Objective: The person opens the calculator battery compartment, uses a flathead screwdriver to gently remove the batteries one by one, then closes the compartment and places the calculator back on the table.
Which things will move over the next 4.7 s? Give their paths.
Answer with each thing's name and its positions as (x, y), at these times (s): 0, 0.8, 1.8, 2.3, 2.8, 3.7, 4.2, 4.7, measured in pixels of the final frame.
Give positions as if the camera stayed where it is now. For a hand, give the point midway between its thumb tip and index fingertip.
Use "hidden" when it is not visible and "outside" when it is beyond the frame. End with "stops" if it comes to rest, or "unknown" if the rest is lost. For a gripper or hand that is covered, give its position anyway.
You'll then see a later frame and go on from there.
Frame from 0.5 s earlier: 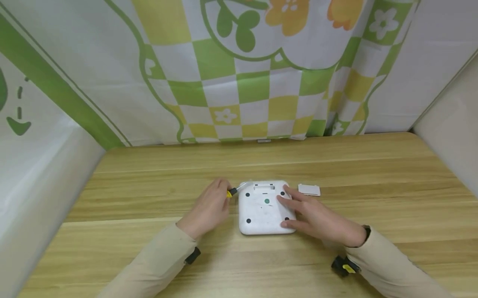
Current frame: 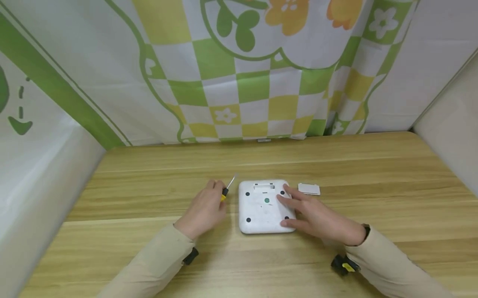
yellow-handled screwdriver: (223, 196) (204, 206) (199, 211) stops
left hand: (218, 195) (199, 205) (196, 207) (196, 206) (215, 198) (246, 205) (252, 210) (252, 209)

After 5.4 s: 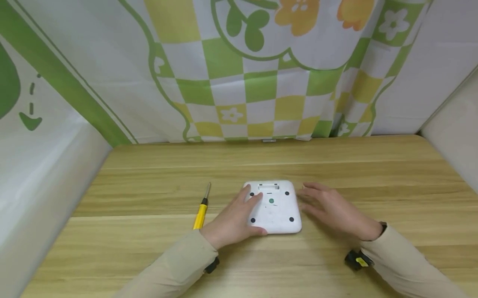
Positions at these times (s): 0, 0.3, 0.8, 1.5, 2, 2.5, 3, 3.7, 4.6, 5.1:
white battery cover: (312, 191) (311, 191) (311, 190) (309, 190) (301, 184) (282, 186) (270, 188) stops
right hand: (292, 197) (301, 194) (305, 194) (303, 192) (294, 186) (277, 188) (266, 191) (260, 191) stops

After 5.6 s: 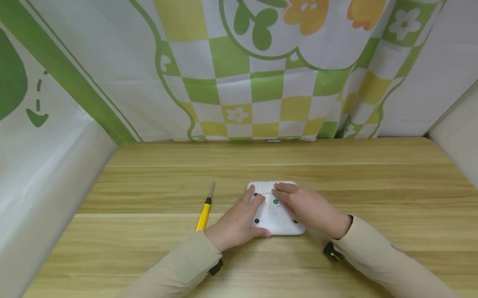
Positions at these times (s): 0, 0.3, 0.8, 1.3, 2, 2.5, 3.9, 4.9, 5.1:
white calculator: (275, 208) (275, 208) (275, 208) (275, 208) (275, 208) (275, 209) (279, 202) (276, 195) (275, 195)
white battery cover: (271, 189) (271, 189) (272, 188) (273, 188) (273, 188) (273, 188) (281, 184) hidden hidden
right hand: (271, 196) (271, 196) (271, 196) (272, 198) (278, 200) (278, 200) (276, 194) (270, 185) (270, 184)

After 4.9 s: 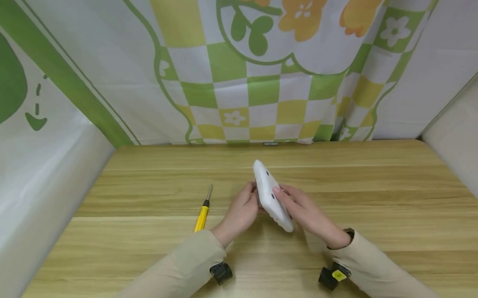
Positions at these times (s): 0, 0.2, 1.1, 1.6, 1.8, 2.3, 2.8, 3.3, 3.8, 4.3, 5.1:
left hand: (257, 186) (259, 189) (260, 188) (259, 190) (263, 192) (265, 194) (265, 196) (254, 194) (249, 193) (246, 193) (244, 194)
right hand: (267, 186) (267, 186) (271, 186) (272, 185) (275, 184) (284, 188) (285, 189) (286, 191) (287, 187) (287, 187) (286, 194)

